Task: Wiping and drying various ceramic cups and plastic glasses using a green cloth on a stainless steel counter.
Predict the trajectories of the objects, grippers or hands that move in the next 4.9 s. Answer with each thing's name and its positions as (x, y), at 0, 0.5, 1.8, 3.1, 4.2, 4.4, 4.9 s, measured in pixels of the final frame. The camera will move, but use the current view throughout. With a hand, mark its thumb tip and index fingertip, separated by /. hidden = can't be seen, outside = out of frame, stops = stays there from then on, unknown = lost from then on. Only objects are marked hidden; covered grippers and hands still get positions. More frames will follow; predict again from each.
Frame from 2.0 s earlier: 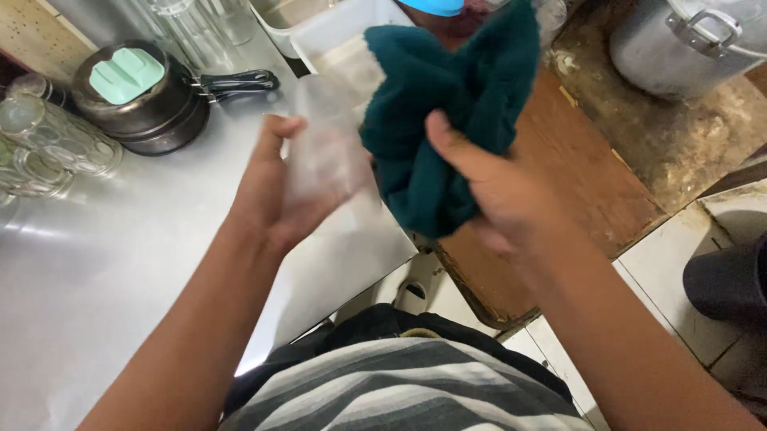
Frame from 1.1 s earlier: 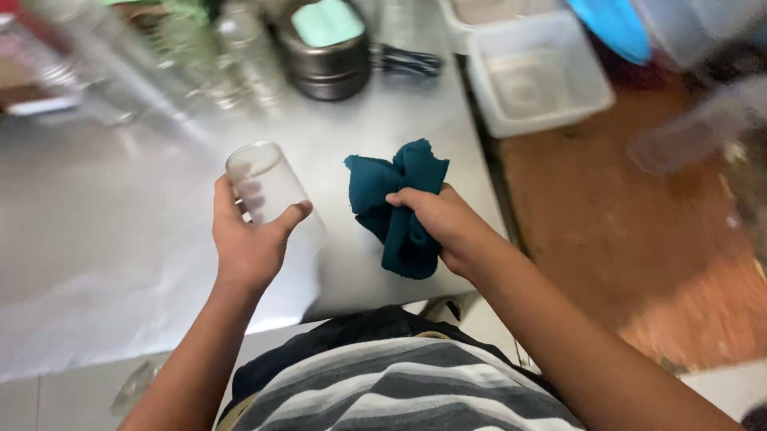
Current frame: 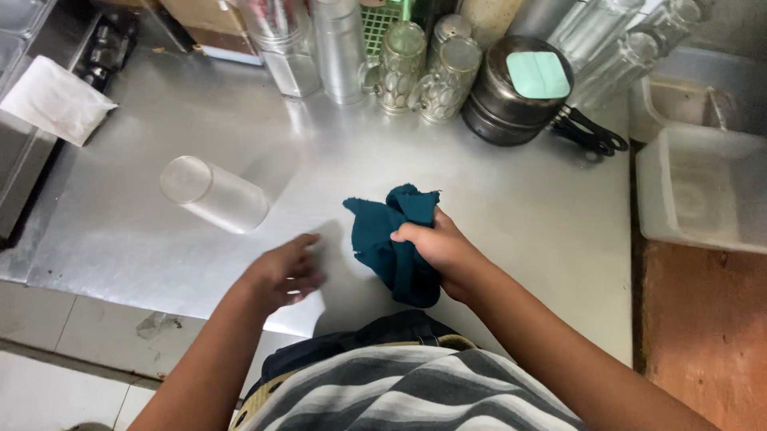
dark green cloth: (395, 242) (536, 272) (725, 362) (698, 366) outside outside (764, 267)
left hand: (308, 234)/(309, 260) (484, 244)/(478, 253) outside/(752, 171) (748, 244)/(742, 236) outside/(738, 283) (766, 229)/(759, 277) (760, 253)/(758, 289)
right hand: (396, 234)/(395, 214) (555, 266)/(545, 247) outside/(726, 331) (762, 345)/(718, 335) outside outside (744, 288)/outside

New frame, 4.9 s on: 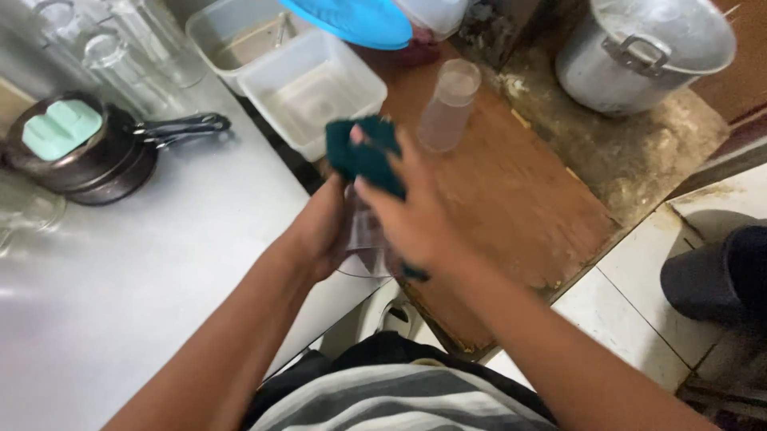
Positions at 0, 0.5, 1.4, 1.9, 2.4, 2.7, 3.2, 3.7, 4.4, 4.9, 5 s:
dark green cloth: (367, 162) (373, 157) (396, 169) (389, 175) (368, 185) (382, 180) (352, 150) (360, 192) (344, 175) (330, 157) (328, 154)
clear plastic glass: (366, 227) (358, 212) (363, 196) (350, 184) (333, 196) (344, 196) (308, 179) (347, 174) (342, 177) (348, 167) (349, 168)
left hand: (347, 160)/(384, 175) (334, 178)/(362, 197) (365, 160)/(382, 184) (332, 145)/(361, 168) (331, 149)/(352, 173) (345, 162)/(355, 179) (271, 155)/(307, 157) (319, 137)/(360, 147) (327, 140)/(349, 156) (335, 136)/(355, 147) (342, 138)/(359, 149)
right hand: (360, 191)/(388, 141) (366, 162)/(374, 143) (385, 160)/(382, 181) (381, 165)/(368, 188) (358, 166)/(367, 141) (373, 158)/(359, 184) (367, 170)/(385, 125) (352, 209)/(337, 150) (346, 191)/(351, 174) (341, 189)/(342, 160) (341, 191)/(333, 163)

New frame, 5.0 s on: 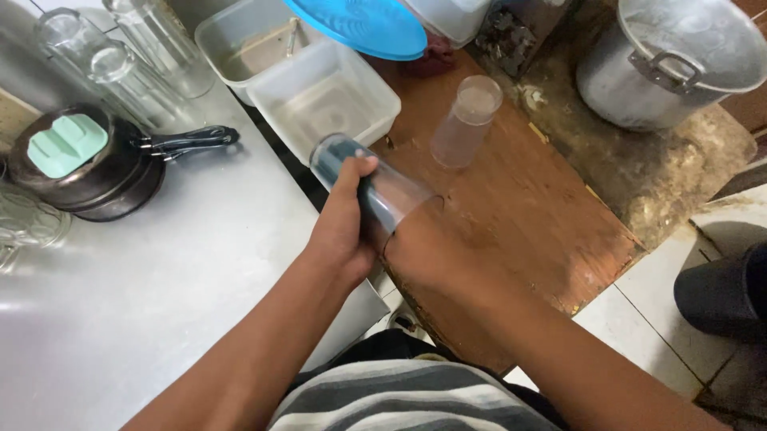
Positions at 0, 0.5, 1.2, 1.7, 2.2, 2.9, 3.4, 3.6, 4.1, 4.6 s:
dark green cloth: (354, 175) (377, 173) (374, 204) (377, 208) (381, 224) (368, 208) (485, 136) (422, 140) (417, 153) (428, 150)
clear plastic glass: (374, 189) (378, 171) (353, 195) (342, 183) (363, 187) (360, 200) (342, 190) (388, 200) (376, 224) (400, 219)
left hand: (369, 160)/(385, 169) (362, 155)/(391, 161) (334, 154)/(355, 162) (325, 145)/(362, 154) (346, 154)/(375, 167) (352, 148)/(370, 165) (339, 146)/(358, 164) (355, 99)/(430, 116) (374, 138)/(405, 167) (378, 149)/(420, 172)
right hand: (365, 214)/(358, 183) (406, 167)/(385, 157) (381, 215)/(382, 176) (395, 194)/(381, 186) (393, 194)/(374, 191) (374, 213)/(378, 216) (552, 110)/(492, 102) (391, 190)/(407, 136) (378, 200)/(395, 144) (400, 174)/(423, 144)

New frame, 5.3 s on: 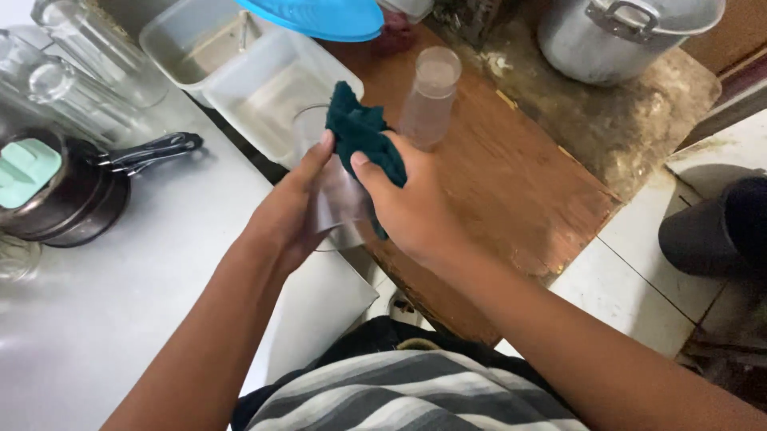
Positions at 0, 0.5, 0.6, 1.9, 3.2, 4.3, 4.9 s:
dark green cloth: (362, 144) (378, 180) (388, 164) (173, 408) (163, 390) (440, 250) (429, 200)
clear plastic glass: (332, 180) (337, 190) (349, 197) outside outside hidden hidden
frosted plastic glass: (430, 97) (430, 97) (430, 97) (430, 97) (430, 97) (462, 69) (419, 79)
left hand: (336, 144)/(365, 163) (328, 147)/(349, 169) (345, 151)/(367, 176) outside (125, 386)/(156, 387) (449, 99)/(420, 62) (384, 93)/(377, 98)
right hand: (361, 156)/(360, 149) (364, 191)/(365, 176) (372, 175)/(378, 156) (129, 402)/(141, 397) (132, 395)/(142, 356) (441, 216)/(438, 211) (448, 150)/(433, 155)

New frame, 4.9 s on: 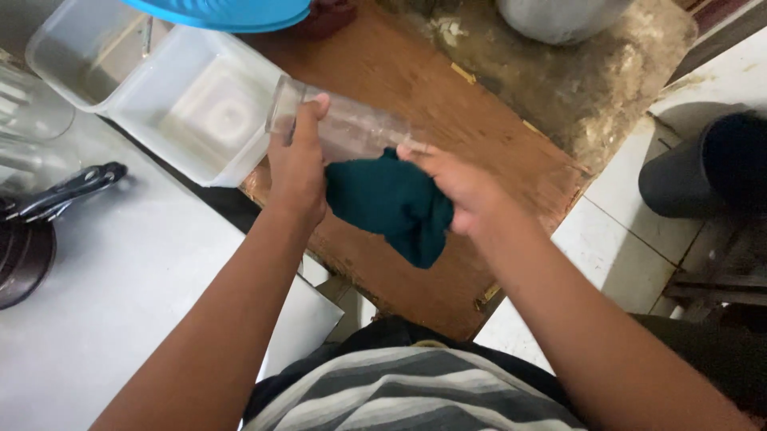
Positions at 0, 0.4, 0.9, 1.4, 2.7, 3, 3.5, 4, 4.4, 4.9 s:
dark green cloth: (393, 204) (387, 214) (430, 220) (410, 202) (311, 273) (326, 278) (299, 259) (306, 236) (298, 235) (349, 198)
frosted plastic glass: (339, 123) (318, 159) (189, 154) (302, 236) (228, 402) (209, 353) (176, 357) (196, 381) (222, 371) (236, 364)
clear plastic glass: hidden hidden (378, 159) (367, 154) (344, 247) stops
left hand: (319, 102)/(314, 104) (295, 107)/(294, 116) (171, 84)/(185, 89) (313, 169)/(334, 125) (266, 193)/(321, 184) (231, 170)/(315, 172) (206, 181)/(281, 163) (239, 180)/(306, 175) (246, 180)/(299, 176) (249, 175)/(319, 180)
right hand: (402, 148)/(388, 154) (392, 158)/(384, 160) (442, 168)/(427, 172) (417, 143)/(400, 159) (291, 319)/(269, 273) (311, 267)/(320, 194) (280, 228)/(274, 178) (288, 203)/(280, 165) (277, 222)/(279, 172) (314, 155)/(312, 163)

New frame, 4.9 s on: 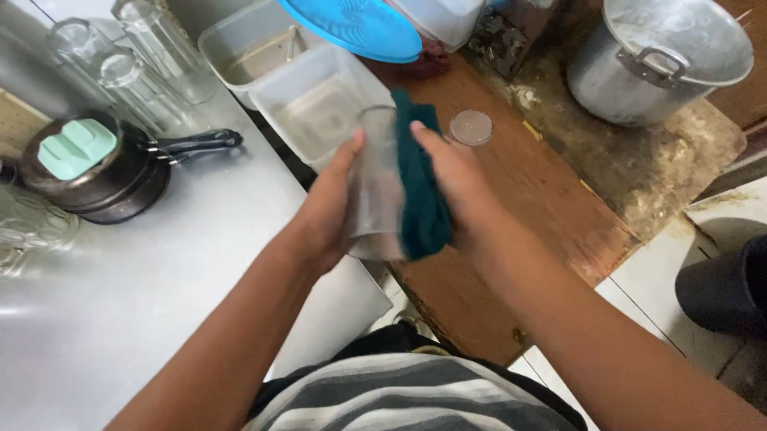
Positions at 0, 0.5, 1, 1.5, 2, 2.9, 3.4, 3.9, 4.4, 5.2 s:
dark green cloth: (419, 180) (397, 207) (398, 204) (381, 228) (383, 233) (409, 244) (386, 194) (357, 160) (353, 148) (380, 187)
frosted plastic glass: (378, 183) (372, 181) (364, 197) (340, 190) (335, 190) (365, 184) (346, 178) (349, 157) (353, 145) (368, 184)
left hand: (355, 132)/(400, 158) (386, 151)/(392, 159) (358, 156)/(389, 170) (329, 138)/(357, 154) (318, 144)/(353, 154) (344, 152)/(381, 158) (334, 161)/(369, 151) (331, 130)/(372, 145) (333, 123)/(375, 130) (365, 142)/(378, 154)
right hand: (404, 134)/(397, 145) (408, 150)/(398, 162) (401, 160)/(394, 169) (376, 175)/(366, 177) (384, 182)/(378, 178) (374, 224)/(364, 216) (387, 254)/(371, 187) (366, 213)/(358, 188) (392, 144)/(369, 140) (373, 201)/(370, 195)

